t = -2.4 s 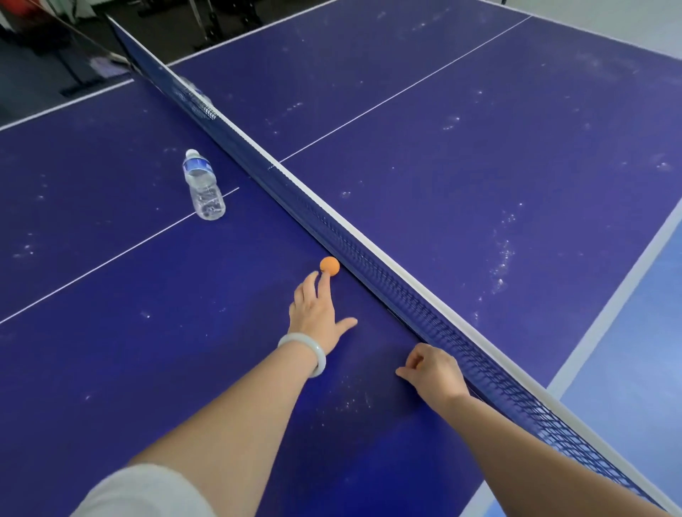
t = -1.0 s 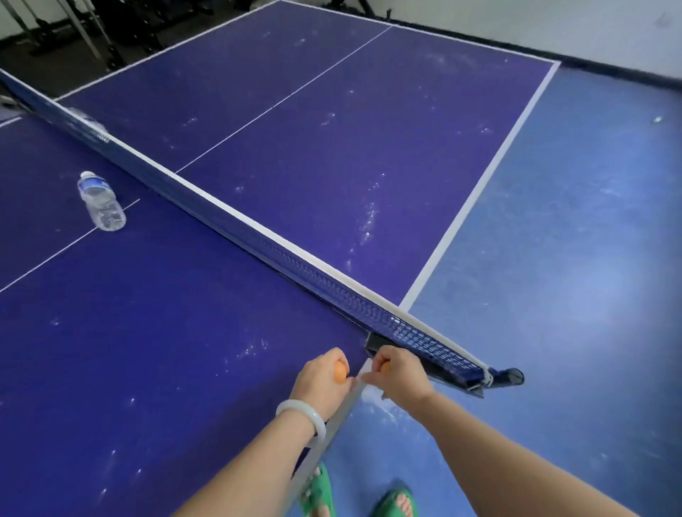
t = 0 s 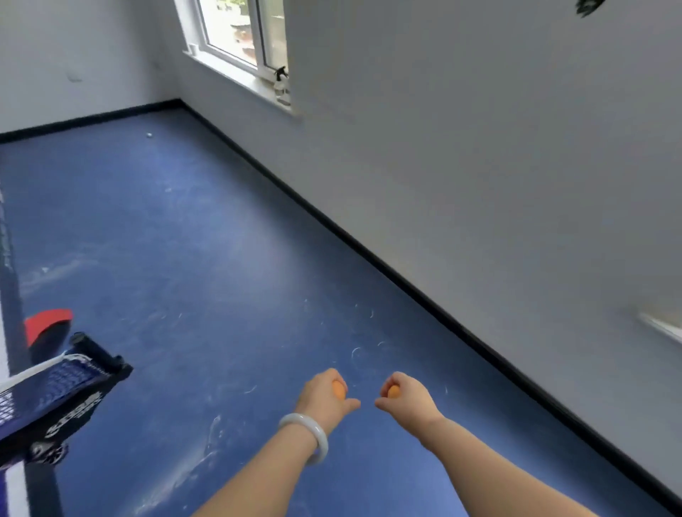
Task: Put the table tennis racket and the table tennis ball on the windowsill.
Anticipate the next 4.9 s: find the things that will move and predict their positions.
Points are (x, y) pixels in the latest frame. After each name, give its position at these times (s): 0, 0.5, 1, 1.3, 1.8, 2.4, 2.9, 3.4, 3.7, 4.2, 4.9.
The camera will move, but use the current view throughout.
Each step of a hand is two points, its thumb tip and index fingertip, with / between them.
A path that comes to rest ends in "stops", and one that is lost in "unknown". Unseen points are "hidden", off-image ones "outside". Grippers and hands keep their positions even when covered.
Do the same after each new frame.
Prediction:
orange table tennis ball: (338, 390) (608, 400) outside outside outside outside outside outside outside stops
orange table tennis ball: (393, 391) outside outside outside outside outside outside outside stops
left hand: (357, 399)/(343, 392) (639, 419)/(634, 408) outside outside outside outside outside outside outside outside outside
right hand: (379, 401)/(384, 396) outside outside outside outside outside outside outside outside outside outside

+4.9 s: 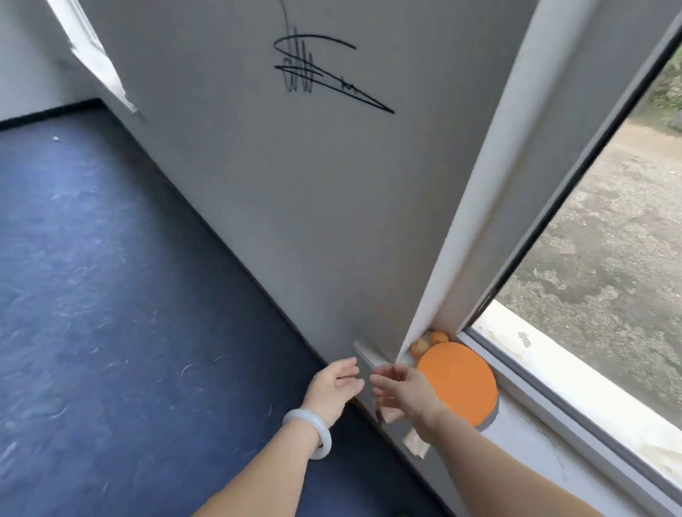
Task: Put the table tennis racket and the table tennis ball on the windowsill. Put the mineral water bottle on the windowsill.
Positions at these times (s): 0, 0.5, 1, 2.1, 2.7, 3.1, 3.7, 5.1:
left hand: (359, 386)/(357, 363) outside/(0, 451) outside outside outside outside unknown
right hand: (372, 381)/(374, 379) (44, 441)/(48, 438) outside outside outside outside unknown

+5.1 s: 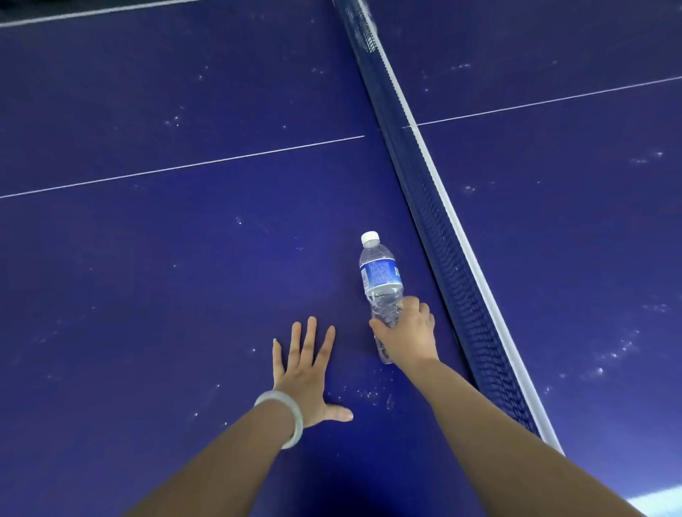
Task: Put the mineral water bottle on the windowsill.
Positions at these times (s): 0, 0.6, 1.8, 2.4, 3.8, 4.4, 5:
clear water bottle with blue label: (383, 295) (398, 375) hidden hidden hidden hidden hidden
left hand: (352, 412)/(329, 327) (354, 415)/(328, 327) outside unknown
right hand: (374, 319)/(401, 308) (373, 399)/(399, 392) unknown

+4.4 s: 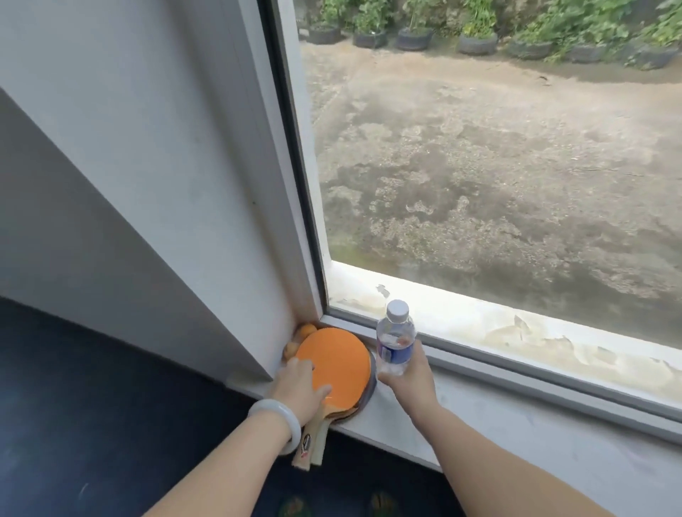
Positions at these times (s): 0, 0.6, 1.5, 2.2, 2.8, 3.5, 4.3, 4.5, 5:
stack of orange table tennis rackets: (334, 372) (333, 371) (332, 371) (313, 388) hidden hidden hidden hidden hidden
left hand: (329, 379)/(314, 361) (343, 390)/(324, 371) (345, 388)/(323, 370) outside unknown
right hand: (373, 372)/(391, 346) (383, 382)/(397, 356) (363, 395)/(375, 405) (160, 490)/(171, 470) outside unknown

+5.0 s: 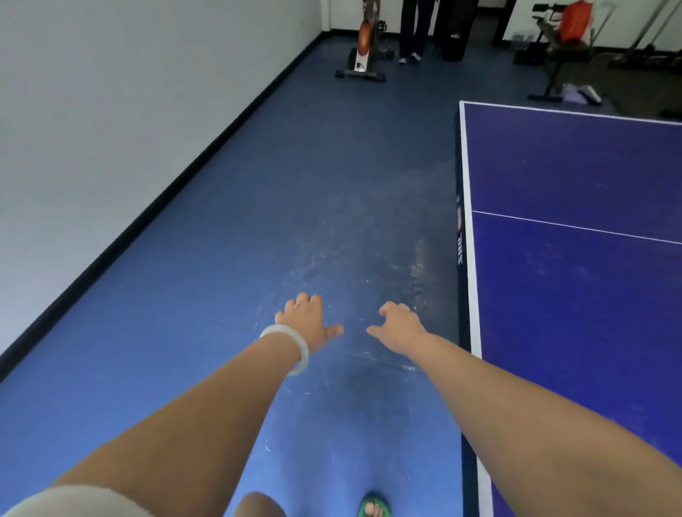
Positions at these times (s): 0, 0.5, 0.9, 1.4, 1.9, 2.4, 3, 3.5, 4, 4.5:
left hand: (340, 325)/(316, 300) (311, 200)/(300, 191) (331, 145)/(324, 140) (365, 106)/(363, 104) (417, 80)/(422, 79) (482, 60)/(490, 60) (552, 48)/(563, 49) (649, 45)/(659, 47) outside outside
right hand: (370, 326)/(383, 312) (348, 212)/(364, 211) (359, 163)/(372, 165) (391, 122)/(404, 127) (440, 96)/(450, 101) (496, 77)/(505, 83) (562, 59)/(572, 65) (654, 63)/(662, 71) outside outside

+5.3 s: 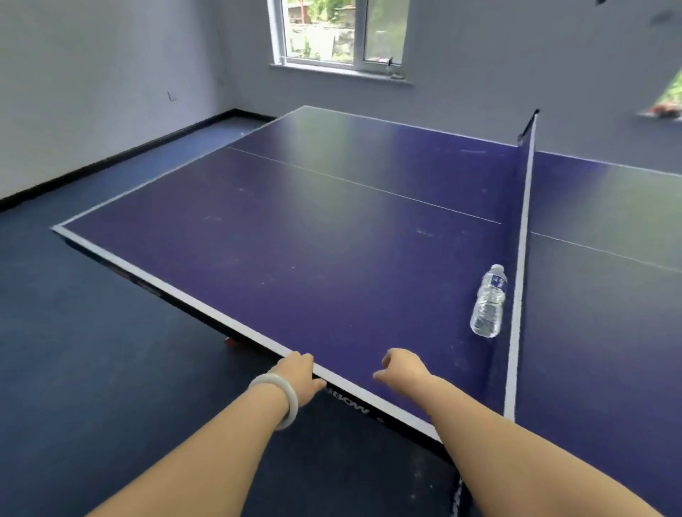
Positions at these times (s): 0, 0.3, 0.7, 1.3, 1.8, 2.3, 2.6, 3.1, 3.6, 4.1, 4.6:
clear water bottle with blue and gold label: (489, 303) (489, 303) (489, 303) (481, 290) (457, 303) (438, 324) (443, 340) (569, 445) outside hidden hidden
left hand: (323, 376)/(309, 368) (365, 349)/(355, 336) (381, 331)/(355, 295) (391, 333)/(354, 294) (390, 333)/(355, 294) (376, 325)/(354, 301) (369, 346)/(361, 339) (477, 434)/(468, 419) outside outside unknown
right hand: (379, 372)/(390, 366) (429, 355)/(440, 352) (467, 301)/(491, 290) (466, 298)/(502, 287) (446, 310)/(465, 303) (423, 334)/(449, 319) (418, 356)/(445, 338) (519, 457)/(575, 444) outside unknown

